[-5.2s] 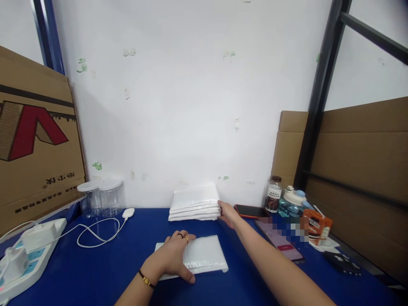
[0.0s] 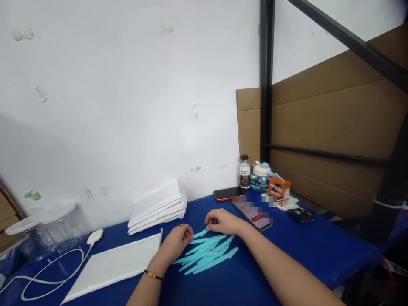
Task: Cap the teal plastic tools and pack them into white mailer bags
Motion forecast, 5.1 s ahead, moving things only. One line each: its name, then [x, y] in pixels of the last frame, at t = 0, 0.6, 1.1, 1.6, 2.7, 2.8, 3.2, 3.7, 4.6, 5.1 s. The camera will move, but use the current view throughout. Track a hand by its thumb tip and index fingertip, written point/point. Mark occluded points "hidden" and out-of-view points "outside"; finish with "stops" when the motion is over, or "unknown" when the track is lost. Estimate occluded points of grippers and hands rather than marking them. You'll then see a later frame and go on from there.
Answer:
teal plastic tool: hidden hidden hidden hidden hidden hidden [189, 256] [189, 256] [189, 256] [194, 233]
teal plastic tool: hidden hidden hidden hidden hidden hidden hidden [200, 243] [186, 229] hidden
teal plastic tool: hidden hidden hidden [200, 238] [197, 240] [198, 239] [184, 233] hidden hidden hidden
teal plastic tool: hidden hidden [200, 233] [186, 226] hidden hidden hidden hidden hidden hidden
teal plastic tool: [197, 235] [186, 228] hidden hidden hidden hidden hidden hidden hidden hidden
left hand: [191, 236]/[193, 237] [189, 229]/[189, 228] [197, 232]/[196, 237] [181, 228]/[182, 225] [193, 241]/[193, 238] [193, 240]/[193, 239] [178, 230]/[177, 229] [198, 240]/[196, 241] [184, 237]/[183, 232] [192, 239]/[190, 240]
right hand: [209, 230]/[207, 228] [219, 231]/[220, 227] [215, 233]/[217, 231] [220, 227]/[220, 224] [212, 241]/[214, 235] [212, 241]/[214, 235] [220, 223]/[222, 220] [214, 244]/[214, 237] [219, 219]/[220, 216] [207, 236]/[209, 234]

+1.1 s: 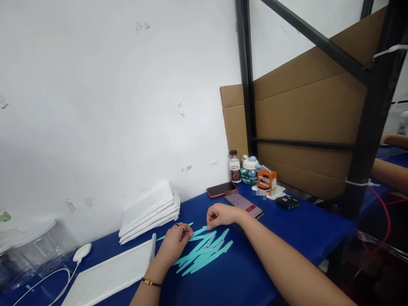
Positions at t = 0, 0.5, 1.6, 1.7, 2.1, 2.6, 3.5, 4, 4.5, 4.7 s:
teal plastic tool: hidden hidden hidden hidden [186, 258] [186, 258] [186, 258] [189, 234] [182, 232] hidden
teal plastic tool: hidden hidden hidden hidden hidden [195, 243] [180, 231] hidden hidden hidden
teal plastic tool: hidden [195, 238] [193, 240] [193, 239] [179, 236] hidden hidden hidden hidden hidden
teal plastic tool: [194, 233] [181, 228] hidden hidden hidden hidden hidden hidden hidden hidden
left hand: [191, 233]/[191, 237] [176, 230]/[177, 227] [188, 242]/[188, 239] [189, 241]/[188, 240] [172, 233]/[171, 232] [193, 240]/[191, 242] [179, 239]/[178, 235] [187, 240]/[185, 241] [185, 236]/[183, 232] [195, 244]/[193, 240]
right hand: [209, 231]/[211, 228] [214, 225]/[214, 221] [207, 240]/[209, 233] [207, 239]/[209, 233] [214, 220]/[216, 217] [209, 241]/[209, 235] [213, 216]/[213, 213] [202, 234]/[204, 233] [216, 218]/[216, 217] [226, 234]/[221, 228]

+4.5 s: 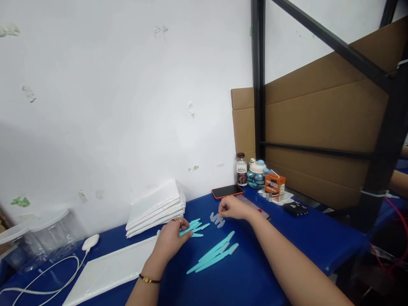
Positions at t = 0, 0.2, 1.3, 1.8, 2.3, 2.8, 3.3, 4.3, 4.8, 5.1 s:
teal plastic tool: [217, 258] [217, 258] [217, 258] [217, 258] [216, 247] [201, 228] [201, 226] [199, 228] [204, 253] [204, 253]
teal plastic tool: hidden hidden [204, 247] [182, 230] hidden hidden hidden hidden hidden hidden
small clear plastic cap: hidden hidden hidden hidden hidden hidden [225, 217] [211, 222] [221, 245] [221, 245]
left hand: [190, 234]/[189, 230] [201, 242]/[198, 239] [203, 250]/[200, 248] [180, 233]/[180, 229] [208, 249]/[209, 253] [195, 228]/[196, 236] [195, 227]/[196, 232] [196, 229]/[197, 233] [186, 240]/[188, 238] [182, 238]/[185, 233]
right hand: [222, 218]/[221, 217] [231, 235]/[226, 229] [223, 246]/[221, 241] [224, 217]/[223, 216] [219, 217]/[220, 220] [221, 220]/[220, 221] [231, 221]/[229, 219] [214, 222]/[212, 222] [223, 222]/[219, 223] [225, 224]/[222, 223]

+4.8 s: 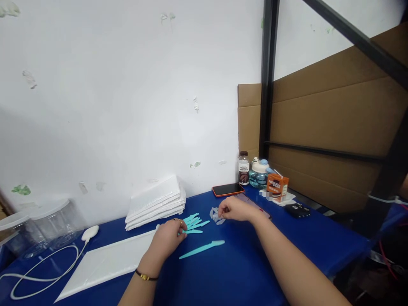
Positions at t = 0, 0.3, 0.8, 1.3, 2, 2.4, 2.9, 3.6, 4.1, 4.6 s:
teal plastic tool: hidden hidden [194, 227] [200, 239] [201, 241] stops
teal plastic tool: hidden hidden hidden hidden hidden hidden [192, 226] [197, 232] [193, 228] [198, 231]
small clear plastic cap: hidden hidden hidden [219, 227] [215, 237] [219, 238] stops
left hand: [185, 236]/[187, 234] [181, 234]/[184, 229] [184, 231]/[186, 234] [194, 242]/[194, 241] [197, 240]/[197, 246] [183, 233]/[186, 231] [185, 233]/[186, 233] [187, 233]/[185, 238] [185, 232]/[186, 235] [189, 234]/[190, 236]
right hand: [223, 220]/[219, 221] [225, 222]/[221, 221] [224, 227]/[220, 227] [224, 230]/[221, 228] [219, 239]/[216, 237] [227, 217]/[222, 217] [226, 222]/[224, 220] [226, 228]/[223, 225] [224, 225]/[221, 225] [215, 231]/[214, 229]

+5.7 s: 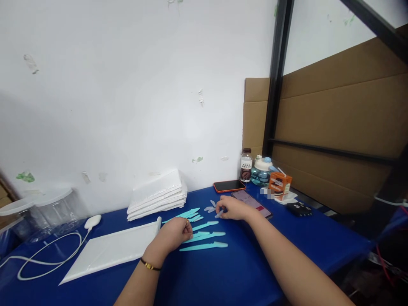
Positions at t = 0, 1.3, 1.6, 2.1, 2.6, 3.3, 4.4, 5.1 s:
teal plastic tool: hidden hidden hidden hidden hidden hidden [186, 219] [190, 211]
left hand: [189, 236]/[190, 238] [199, 229]/[198, 230] [184, 224]/[184, 221] [189, 222]/[189, 227] [193, 223]/[193, 228] [183, 222]/[183, 224] [182, 220]/[184, 218] [185, 212]/[186, 215]
right hand: [222, 217]/[219, 215] [213, 228]/[212, 226] [227, 214]/[224, 214] [222, 219]/[222, 218] [216, 223]/[215, 223] [215, 212]/[214, 214] [212, 211]/[212, 213] [212, 206]/[210, 207]

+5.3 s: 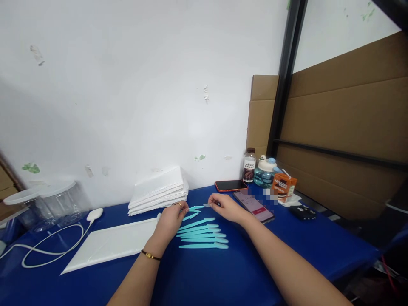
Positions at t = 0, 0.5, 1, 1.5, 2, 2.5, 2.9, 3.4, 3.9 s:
teal plastic tool: [193, 208] [201, 222] hidden hidden hidden hidden hidden hidden hidden
teal plastic tool: [189, 217] [189, 217] [189, 217] [193, 211] [193, 211] [199, 222] stops
teal plastic tool: [185, 210] [185, 210] [185, 210] [185, 210] [185, 210] [185, 210] [188, 214] [190, 216] [193, 213]
small clear plastic cap: [207, 205] [210, 219] hidden hidden hidden hidden hidden hidden hidden
small clear plastic cap: hidden [221, 203] [222, 205] [207, 207] [207, 208] [210, 219] stops
small clear plastic cap: hidden [214, 202] [214, 202] hidden hidden hidden [214, 207] [212, 202] [207, 208]
left hand: [186, 209]/[187, 212] [197, 223]/[196, 225] [183, 217]/[181, 221] [186, 210]/[187, 214] [187, 211]/[188, 215] [192, 215]/[194, 218] [183, 216]/[186, 214] [184, 216]/[185, 217] [187, 215]/[188, 216]
right hand: [211, 205]/[210, 207] [221, 199]/[218, 201] [226, 206]/[224, 207] [210, 208]/[208, 209] [208, 209]/[207, 209] [215, 206]/[212, 207] [217, 207]/[211, 207] [214, 204]/[210, 204] [208, 210]/[206, 209]

